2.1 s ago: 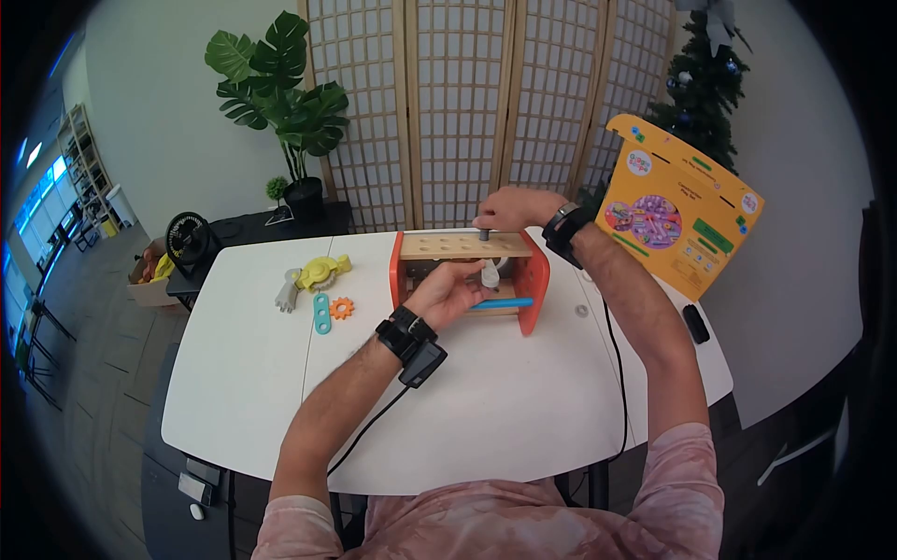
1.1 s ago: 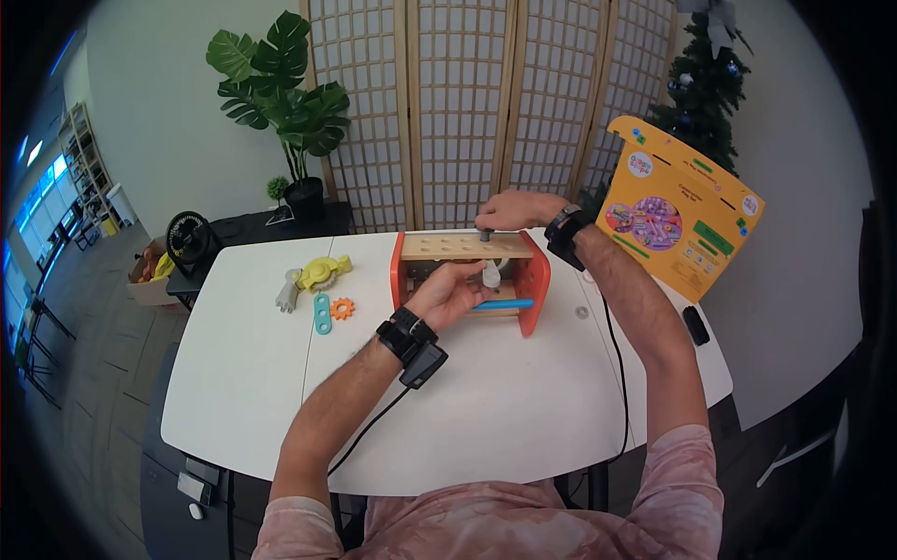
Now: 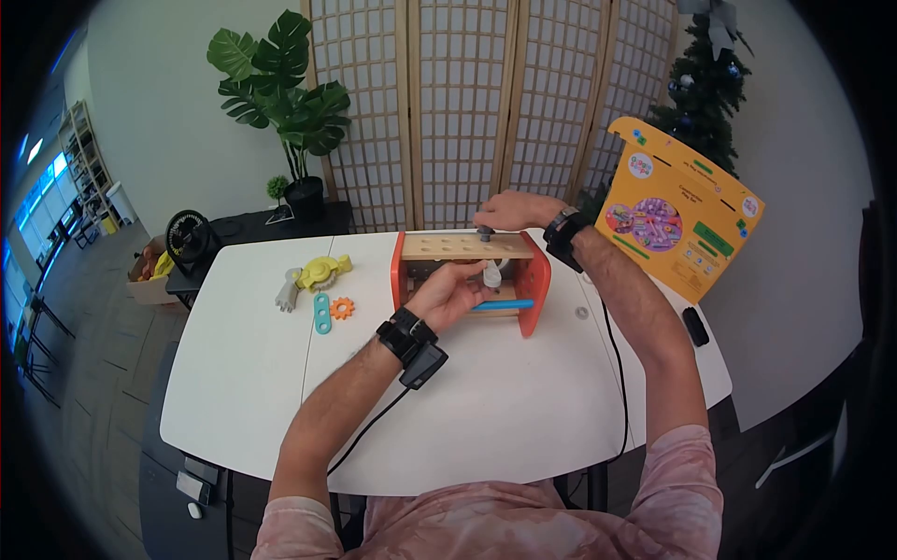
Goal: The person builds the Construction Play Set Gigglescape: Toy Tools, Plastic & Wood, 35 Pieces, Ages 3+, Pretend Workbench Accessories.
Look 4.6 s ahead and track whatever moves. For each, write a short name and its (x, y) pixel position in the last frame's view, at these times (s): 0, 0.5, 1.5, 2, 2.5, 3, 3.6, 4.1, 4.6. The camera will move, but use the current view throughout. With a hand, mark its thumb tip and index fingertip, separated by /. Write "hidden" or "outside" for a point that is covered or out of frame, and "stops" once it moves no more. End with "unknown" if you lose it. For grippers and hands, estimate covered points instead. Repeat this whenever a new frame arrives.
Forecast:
gray toy wrench: (492, 276) (492, 275) (492, 276) (492, 276) (491, 275) (493, 276) (492, 276) (492, 278) (495, 298)
left hand: (482, 257)/(488, 248) (481, 257)/(488, 248) (481, 256)/(489, 248) (481, 256)/(489, 248) (482, 257)/(489, 249) (483, 258)/(489, 249) (483, 257)/(489, 248) (484, 259)/(489, 250) (488, 290)/(492, 276)
right hand: (475, 221)/(486, 221) (476, 224)/(490, 225) (471, 224)/(490, 229) (474, 230)/(490, 229) (475, 231)/(492, 233) (473, 233)/(488, 234) (472, 233)/(486, 236) (473, 234)/(489, 236) (511, 249)/(529, 255)

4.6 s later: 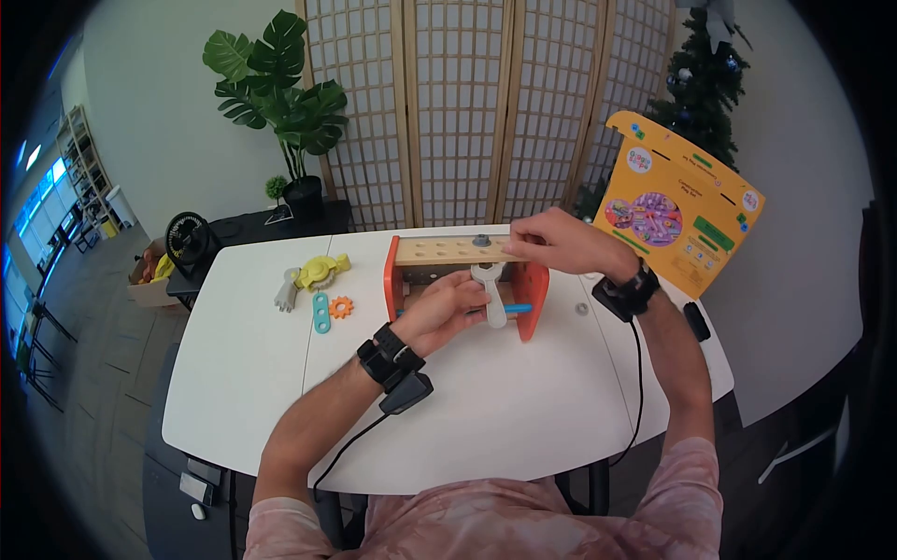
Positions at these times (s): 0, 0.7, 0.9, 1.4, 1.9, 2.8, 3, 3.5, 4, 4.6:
gray toy bolt: (481, 239) (481, 239) (481, 239) (481, 239) (481, 239) (485, 258) (487, 270) (489, 281) stops
gray toy wrench: (492, 295) (523, 302) (571, 272) (625, 323) stops
left hand: (485, 288)/(490, 274) (504, 296)/(507, 261) (488, 294)/(485, 267) (355, 238)/(355, 227) (384, 248)/(382, 269) (397, 299)/(395, 271) (400, 307)/(397, 283) (403, 313)/(396, 288) (400, 313)/(396, 288) (329, 279)/(327, 270)
right hand: (508, 246)/(526, 252) (536, 322)/(520, 317) (580, 292)/(573, 282) (633, 331)/(638, 326) (559, 251)/(540, 278) (527, 284)/(521, 267) (525, 291)/(522, 271) (526, 299)/(523, 275) (533, 301)/(528, 279) (612, 270)/(620, 253)

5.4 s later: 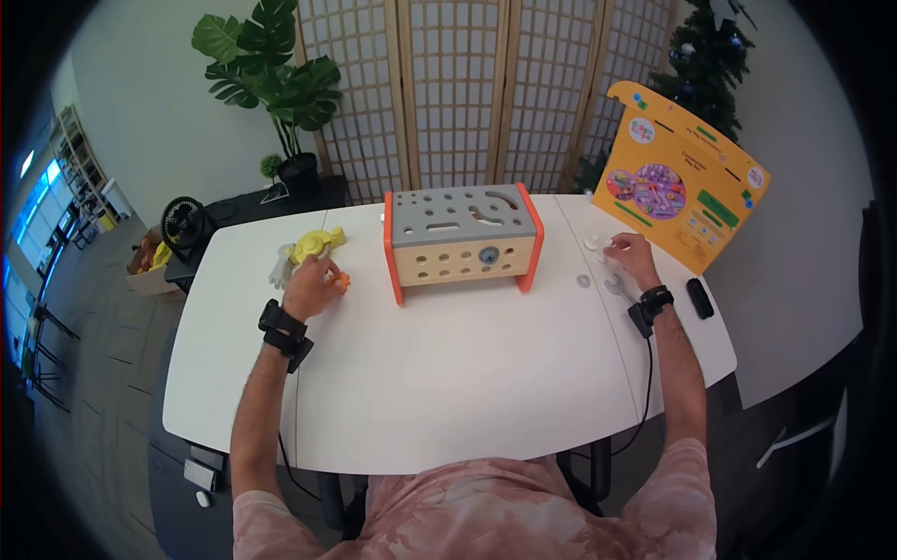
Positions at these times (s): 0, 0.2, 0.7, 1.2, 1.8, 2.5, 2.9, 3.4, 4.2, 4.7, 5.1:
orange toy gear: (341, 281) (338, 280) (343, 278) (390, 259) (440, 262) stops
white toy bolt: (607, 251) (615, 234) (593, 226) (560, 244) (501, 284) (447, 277) (448, 278) (445, 271) stops
left hand: (341, 287)/(335, 270) (338, 285)/(330, 269) (347, 282)/(342, 273) (382, 254)/(379, 247) (430, 263)/(432, 249) (431, 262)/(438, 244) (429, 272)/(430, 223) (437, 288)/(433, 226) stops
right hand: (606, 248)/(611, 240) (609, 236)/(612, 231) (590, 228)/(589, 228) (564, 240)/(559, 234) (507, 305)/(494, 288) (450, 289)/(442, 278) (449, 284)/(442, 270) (447, 277)/(453, 226) (449, 271)/(453, 223) stops

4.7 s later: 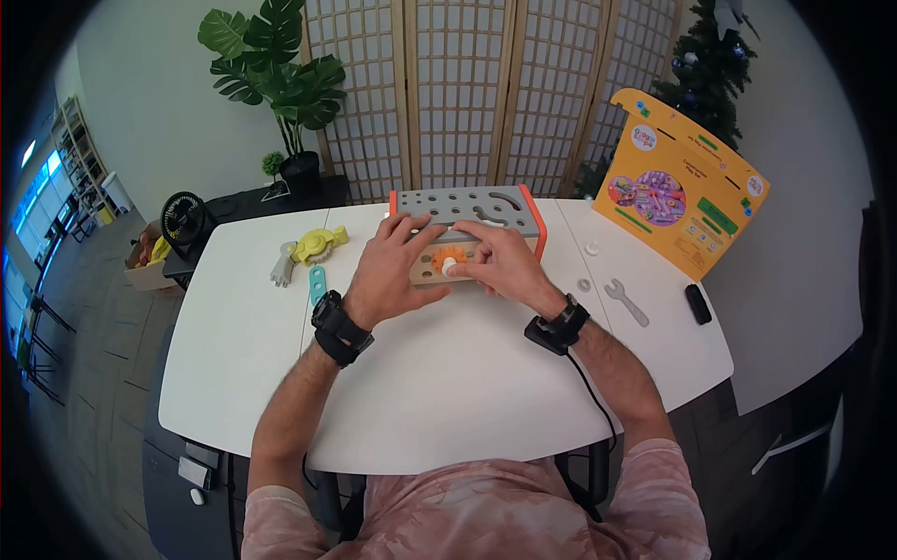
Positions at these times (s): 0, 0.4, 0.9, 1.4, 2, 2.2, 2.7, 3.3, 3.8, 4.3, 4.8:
white toy bolt with wide collar: (591, 248) (591, 248) (591, 248) (591, 248) hidden hidden hidden (568, 198) (525, 204) stops
right hand: (453, 269)/(458, 223) (453, 269)/(459, 224) (452, 268)/(459, 223) (468, 281)/(472, 264) (544, 266)/(554, 270) (589, 239)/(582, 232) (601, 245)/(596, 245) (574, 200)/(564, 191) (525, 210)/(531, 195) (522, 219)/(527, 203) (521, 219)/(529, 201)

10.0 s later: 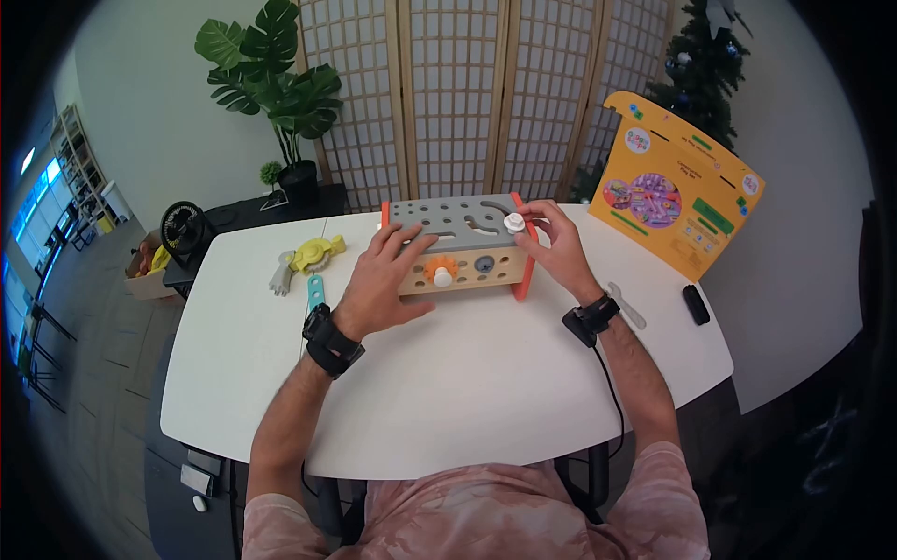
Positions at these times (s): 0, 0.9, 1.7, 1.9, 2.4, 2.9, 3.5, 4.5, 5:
gray toy bolt: (484, 265) (484, 265) (484, 265) (484, 265) (484, 265) (484, 265) (487, 262) (498, 239) (499, 239)
orange toy gear: (440, 269) (440, 269) (440, 269) (440, 269) (440, 269) (440, 269) (446, 275) (476, 262) (476, 263)
white toy bolt: (442, 277) (442, 277) (442, 277) (442, 277) (442, 277) (442, 277) (451, 282) (484, 267) (485, 267)
white toy bolt with wide collar: (514, 223) (514, 223) (514, 223) (514, 223) (514, 223) (514, 223) (513, 217) (502, 193) (502, 193)
yellow and gray toy circular saw: (308, 256) (310, 256) (377, 165) (399, 173) (399, 184) (400, 187) (403, 191) (428, 199) (428, 199)
left hand: (426, 302)/(434, 234) (293, 271)/(271, 258) (383, 185)/(388, 171) (399, 188)/(404, 173) (393, 195)/(398, 180) (398, 200)/(399, 182) (396, 210)/(399, 206) (414, 236)/(399, 232) (414, 236)/(397, 235)
right hand: (517, 233)/(520, 210) (505, 262)/(522, 205) (504, 260)/(522, 207) (505, 261)/(521, 207) (504, 259)/(521, 207) (504, 259)/(520, 206) (527, 255)/(522, 194) (514, 215)/(494, 173) (514, 216)/(495, 172)

